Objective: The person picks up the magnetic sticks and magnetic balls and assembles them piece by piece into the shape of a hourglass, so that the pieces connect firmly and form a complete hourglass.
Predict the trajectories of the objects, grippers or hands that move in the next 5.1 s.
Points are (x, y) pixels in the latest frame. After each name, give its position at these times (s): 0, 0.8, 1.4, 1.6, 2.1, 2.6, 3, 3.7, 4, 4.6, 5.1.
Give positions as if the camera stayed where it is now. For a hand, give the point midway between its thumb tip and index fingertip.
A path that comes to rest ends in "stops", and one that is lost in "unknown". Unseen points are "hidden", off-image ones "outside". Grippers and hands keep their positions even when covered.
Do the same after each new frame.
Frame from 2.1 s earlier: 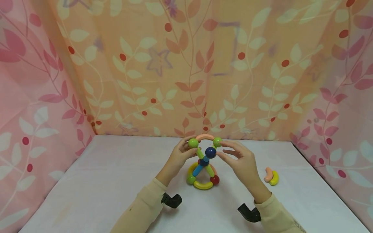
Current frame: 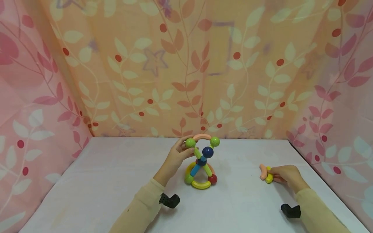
yellow curved magnetic stick: hidden hidden (228, 147) (226, 147) (221, 148) (219, 151) stops

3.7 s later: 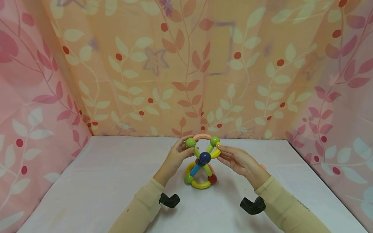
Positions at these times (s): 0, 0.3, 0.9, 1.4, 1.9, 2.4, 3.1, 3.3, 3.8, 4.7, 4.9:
yellow curved magnetic stick: (218, 152) (218, 152) (218, 151) (218, 151) (218, 150) (217, 142) stops
pink curved magnetic stick: (264, 169) (264, 169) (264, 169) (264, 169) (264, 169) (264, 169) (264, 169) (264, 169) (260, 171) (225, 168) (219, 167)
right hand: (217, 147) (217, 147) (218, 147) (217, 170) (212, 176) (214, 170) (253, 154) (264, 161) (261, 170) (225, 167) (220, 165)

